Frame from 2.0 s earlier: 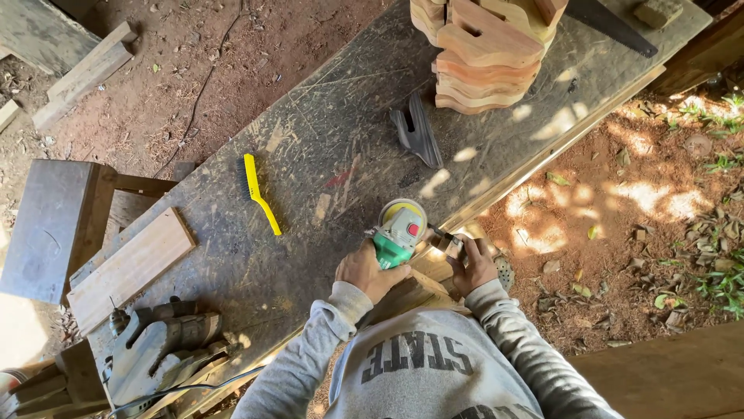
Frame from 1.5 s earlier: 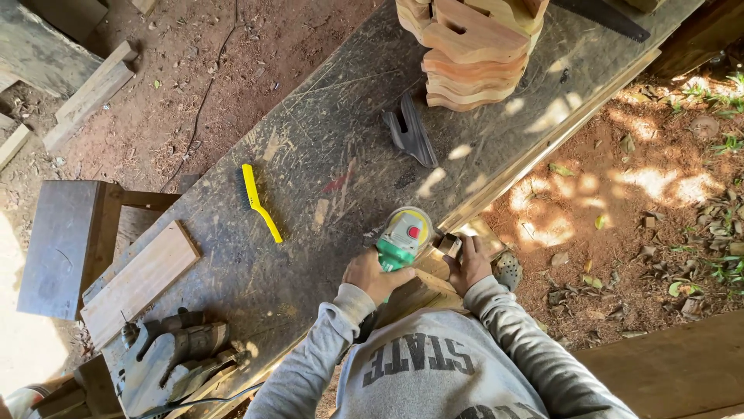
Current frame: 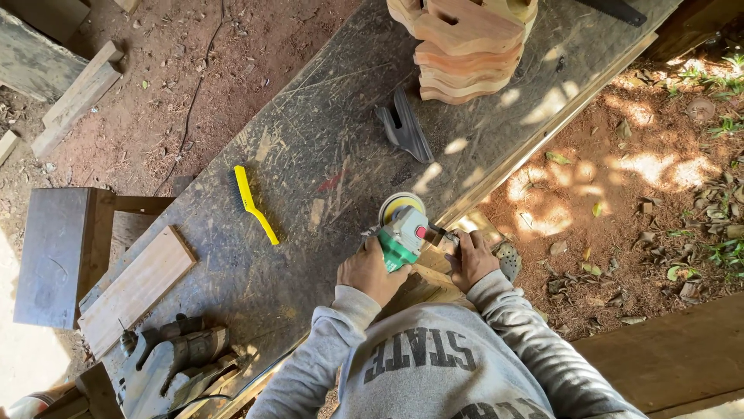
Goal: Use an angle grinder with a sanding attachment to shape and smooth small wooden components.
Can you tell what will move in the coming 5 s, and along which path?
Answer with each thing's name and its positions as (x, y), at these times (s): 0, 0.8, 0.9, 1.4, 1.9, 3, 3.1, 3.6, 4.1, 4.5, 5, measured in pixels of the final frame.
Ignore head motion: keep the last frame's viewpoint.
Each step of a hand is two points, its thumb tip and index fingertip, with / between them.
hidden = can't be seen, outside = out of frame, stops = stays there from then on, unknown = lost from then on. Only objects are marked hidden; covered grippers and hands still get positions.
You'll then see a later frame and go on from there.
green angle grinder with sanding disc: (396, 244) (353, 244) (349, 248) (351, 259) (364, 254) (354, 250) (349, 250) (364, 257) (357, 255) (370, 258) (375, 259)
small dark wooden piece: (443, 241) (465, 240) (465, 238) (428, 222) (433, 219) (427, 219) (427, 219) (431, 221) (426, 220) (420, 220) (415, 225)
left hand: (406, 270)/(376, 248) (387, 266)/(366, 255) (369, 272)/(360, 254) (372, 285)/(356, 258) (384, 279)/(367, 254) (378, 275)/(367, 255) (373, 274)/(363, 254) (383, 281)/(374, 256) (385, 274)/(364, 260) (386, 279)/(354, 271) (391, 279)/(356, 268)
right hand: (449, 258)/(458, 231) (456, 242)/(459, 227) (459, 231)/(453, 216) (420, 230)/(422, 203) (425, 225)/(425, 201) (429, 229)/(422, 202) (428, 229)/(423, 202) (424, 230)/(421, 203) (421, 226)/(420, 203) (428, 226)/(415, 204) (436, 226)/(413, 202)

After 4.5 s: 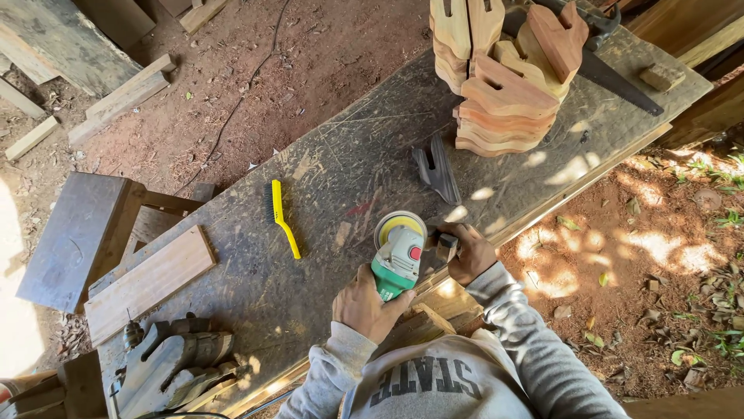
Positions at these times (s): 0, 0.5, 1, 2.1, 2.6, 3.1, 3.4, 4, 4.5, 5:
green angle grinder with sanding disc: (395, 270) (398, 273) (399, 274) (386, 274) (372, 267) (379, 261) (389, 268) (382, 265) (400, 270) (381, 270)
left hand: (408, 292)/(377, 280) (410, 293)/(378, 278) (410, 297)/(377, 287) (405, 298)/(385, 279) (402, 284)/(384, 280) (408, 282)/(388, 276) (421, 285)/(391, 273) (408, 285)/(378, 272) (410, 295)/(378, 287) (407, 286)/(375, 279)

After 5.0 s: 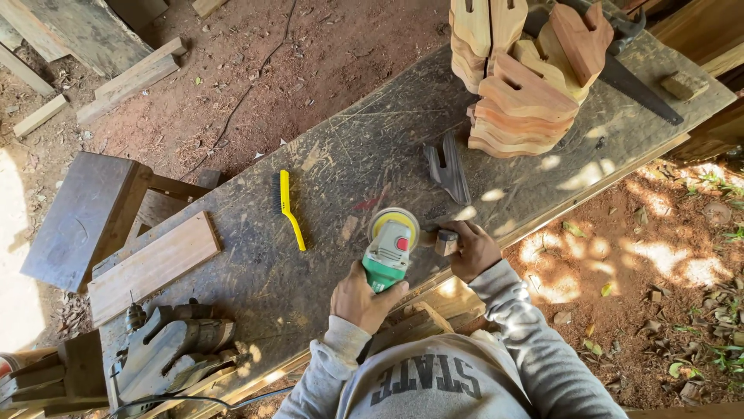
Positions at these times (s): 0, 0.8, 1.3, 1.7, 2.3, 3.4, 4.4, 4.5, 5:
green angle grinder with sanding disc: (385, 264) (384, 261) (393, 264) (362, 262) (348, 280) (390, 277) (368, 280) (360, 281) (385, 275)
small dark wooden piece: (442, 241) (449, 240) (456, 238) (471, 227) (478, 245) (447, 252) (436, 254) (437, 253) (442, 262)
left hand: (411, 282)/(378, 273) (416, 280)/(387, 269) (422, 287)/(394, 272) (383, 285)/(375, 265) (367, 299)/(363, 292) (405, 309)/(394, 277) (387, 307)/(377, 283) (381, 305)/(370, 285) (415, 298)/(396, 285)
right hand: (457, 254)/(442, 226) (456, 246)/(447, 224) (450, 246)/(446, 224) (457, 249)/(472, 219) (493, 250)/(469, 225) (425, 287)/(442, 244) (422, 294)/(433, 244) (430, 291)/(441, 243) (439, 278)/(442, 251)

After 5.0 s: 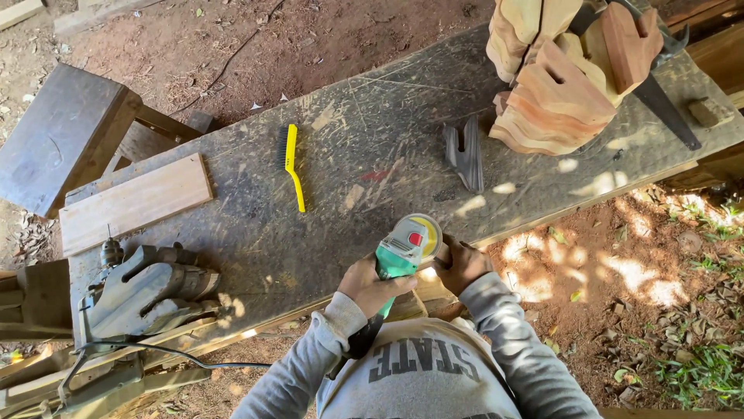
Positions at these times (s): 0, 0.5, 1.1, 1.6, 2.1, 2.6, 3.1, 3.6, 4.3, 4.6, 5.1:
green angle grinder with sanding disc: (396, 255) (392, 248) (386, 242) (402, 248) (388, 243) (392, 252) (388, 250) (384, 244) (396, 244) (391, 240) (391, 241)
small dark wooden piece: (442, 250) (437, 249) (429, 244) (438, 253) (430, 246) (437, 251) (433, 247) (427, 242) (434, 249) (431, 247) (429, 245)
left hand: (427, 283)/(404, 267) (425, 273)/(395, 260) (404, 266)/(369, 259) (434, 274)/(405, 260) (406, 269)/(375, 260) (421, 278)/(397, 265) (411, 276)/(383, 264) (395, 269)/(366, 258) (425, 273)/(397, 261) (417, 266)/(386, 254) (398, 268)/(370, 254)

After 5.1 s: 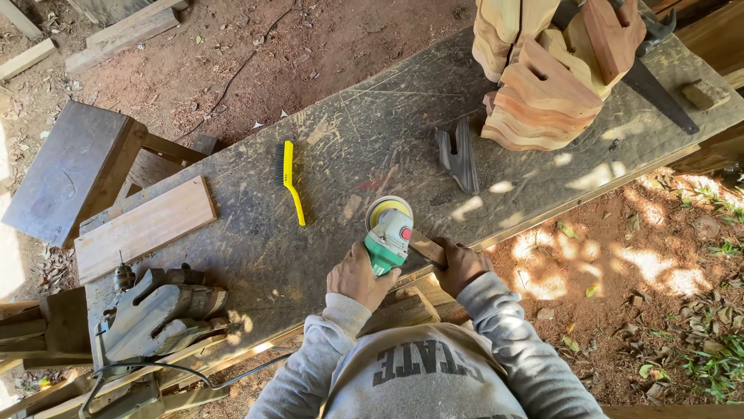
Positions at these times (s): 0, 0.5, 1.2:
left hand: (395, 273)/(367, 261) (419, 285)/(397, 273) (391, 274)/(365, 265)

